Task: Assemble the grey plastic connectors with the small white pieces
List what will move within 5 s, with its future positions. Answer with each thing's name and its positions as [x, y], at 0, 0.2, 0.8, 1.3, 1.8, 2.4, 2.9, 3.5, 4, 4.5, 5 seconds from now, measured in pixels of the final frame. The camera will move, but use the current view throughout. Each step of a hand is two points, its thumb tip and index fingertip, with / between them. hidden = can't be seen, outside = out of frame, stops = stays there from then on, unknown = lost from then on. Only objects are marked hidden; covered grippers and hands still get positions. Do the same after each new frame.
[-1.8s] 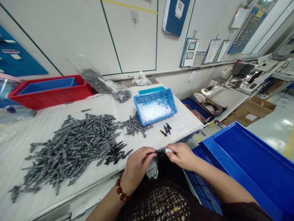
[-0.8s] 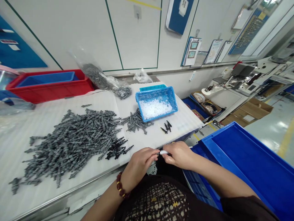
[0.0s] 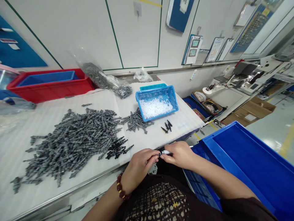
white pen-shaped hand tool: [166, 152] [168, 149] [176, 139] [170, 145] [164, 151] [164, 151] [165, 151] [178, 141] [176, 139] [165, 147] [161, 152]
black plastic connector: [159, 154] [159, 150] [155, 150] [152, 150] [153, 157] [153, 158] [153, 158] [155, 141] [157, 131] [145, 155] [144, 160]
black plastic connector: [164, 130] [164, 130] [165, 131] [160, 146] [158, 151] [158, 152] [158, 153] [158, 139] [158, 130] [146, 153] [146, 157]
black plastic connector: [167, 126] [167, 126] [167, 126] [167, 126] [167, 126] [167, 126] [167, 126] [167, 126] [164, 131] [157, 148] [155, 153]
left hand: [156, 155]/[161, 154] [154, 154]/[158, 152] [162, 132]/[165, 132] [160, 147]/[161, 147] [158, 153]/[159, 154] [160, 152]/[162, 152] [159, 153]/[162, 154] [164, 132]/[166, 131] [162, 130]/[163, 131] [153, 150]/[155, 150] [152, 155]/[155, 153]
right hand: [161, 155]/[168, 154] [164, 151]/[169, 151] [175, 140]/[176, 144] [170, 147]/[172, 148] [165, 153]/[167, 152] [165, 154]/[167, 154] [162, 154]/[168, 154] [176, 142]/[179, 146] [176, 141]/[177, 144] [165, 150]/[166, 151] [158, 155]/[162, 156]

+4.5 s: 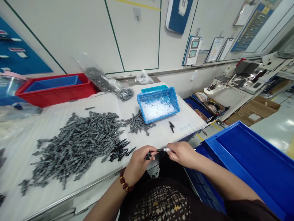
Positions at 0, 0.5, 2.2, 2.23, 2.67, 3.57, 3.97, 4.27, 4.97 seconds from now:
white pen-shaped hand tool: [167, 149] [163, 154] [167, 147] [167, 147] [156, 164] [280, 178] [207, 155] [209, 153] [213, 149]
right hand: [167, 152]/[169, 153] [161, 157]/[165, 158] [160, 151]/[162, 154] [160, 151]/[163, 153] [150, 172]/[147, 171] [262, 171]/[243, 179] [204, 153]/[194, 161] [166, 151]/[161, 145] [213, 147]/[204, 151]

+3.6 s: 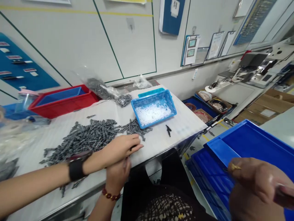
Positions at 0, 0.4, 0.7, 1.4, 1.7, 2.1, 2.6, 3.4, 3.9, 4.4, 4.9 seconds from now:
white pen-shaped hand tool: [284, 192] [202, 161] [204, 159] [210, 154] [209, 153] [204, 158] [149, 178] [145, 166] [144, 171] stops
black plastic connector: [169, 133] [169, 133] [169, 133] [172, 136] [174, 138] [176, 140] [130, 172] [132, 170] [133, 177] stops
black plastic connector: [169, 128] [169, 128] [169, 128] [171, 133] [172, 136] [174, 140] hidden hidden hidden hidden hidden
left hand: [129, 158]/[130, 156] [152, 174]/[160, 174] [158, 176]/[166, 175] [163, 143]/[164, 143] [182, 128]/[179, 123] [177, 140]/[179, 140] [130, 165]/[130, 167] [130, 176]/[132, 174] [133, 178]/[139, 176] stops
right hand: [259, 183]/[242, 190] [197, 160]/[188, 168] [160, 157]/[157, 150] [209, 152]/[201, 156] [208, 153]/[200, 152] [201, 159]/[194, 159] [150, 183]/[145, 185] [147, 167]/[149, 170] [147, 172]/[150, 172] [143, 175]/[152, 172] [148, 173]/[151, 175]

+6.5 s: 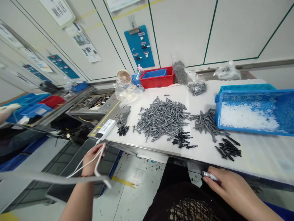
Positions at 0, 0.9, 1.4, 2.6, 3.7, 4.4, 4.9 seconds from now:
white pen-shaped hand tool: [210, 176] [212, 173] [218, 166] [211, 177] [216, 183] [220, 179] [216, 180]
black plastic connector: [159, 155] [134, 129] [134, 129] [134, 129] [134, 129] [134, 129] hidden
black plastic connector: hidden hidden [205, 166] [203, 175] [208, 181] [183, 158] [149, 140]
left hand: [106, 146]/[106, 144] [164, 172]/[163, 164] [207, 172]/[202, 165] [205, 178]/[209, 180] [206, 182]/[211, 182] [179, 158]/[182, 155] unknown
right hand: [204, 174]/[212, 182] [212, 176]/[207, 175] [211, 168]/[209, 167] [216, 183]/[216, 185] [214, 183]/[221, 190] [218, 179]/[216, 182] [213, 183]/[207, 178]

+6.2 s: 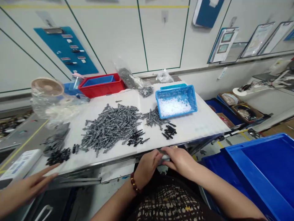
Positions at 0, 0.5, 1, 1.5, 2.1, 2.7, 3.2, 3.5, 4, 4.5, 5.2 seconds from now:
white pen-shaped hand tool: [165, 157] [188, 134] [190, 127] [191, 121] [194, 128] [185, 146] [185, 139] [184, 142] [178, 149] [177, 150] [178, 152]
black plastic connector: hidden hidden hidden hidden hidden hidden [163, 133] [171, 141] [171, 147] [172, 150] [173, 150]
left hand: [161, 152]/[159, 162] [177, 140]/[179, 144] [195, 121]/[198, 117] [192, 124]/[196, 127] [189, 132]/[189, 126] [182, 145]/[184, 143] [162, 135]/[164, 134] [166, 141]/[169, 140] [168, 148]/[171, 149] [170, 150]/[173, 150] [170, 150]/[174, 150]
right hand: [165, 161]/[163, 150] [196, 123]/[189, 129] [188, 123]/[184, 125] [186, 126]/[180, 126] [195, 122]/[189, 127] [188, 145]/[183, 139] [185, 141]/[182, 140] [183, 143]/[185, 148] [177, 150]/[181, 151] [175, 152]/[180, 152] [176, 153]/[181, 154]

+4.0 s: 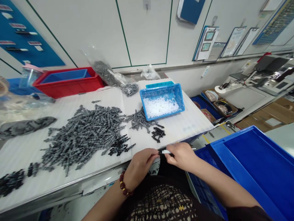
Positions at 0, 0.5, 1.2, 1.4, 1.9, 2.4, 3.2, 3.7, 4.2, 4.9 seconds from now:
black plastic connector: [159, 152] [160, 155] [161, 155] [161, 155] [155, 151] [150, 148] [152, 156] [151, 156] [150, 157] [150, 159]
black plastic connector: hidden hidden hidden hidden [157, 140] [160, 147] [160, 154] [158, 153] [159, 154] [161, 153]
left hand: [156, 154]/[159, 154] [159, 155]/[162, 155] [158, 156]/[163, 155] [159, 156]/[163, 155] [152, 142]/[156, 140] [155, 147]/[158, 146] [158, 154]/[165, 151] [157, 154]/[162, 152] [157, 155]/[162, 153] [158, 157]/[162, 153]

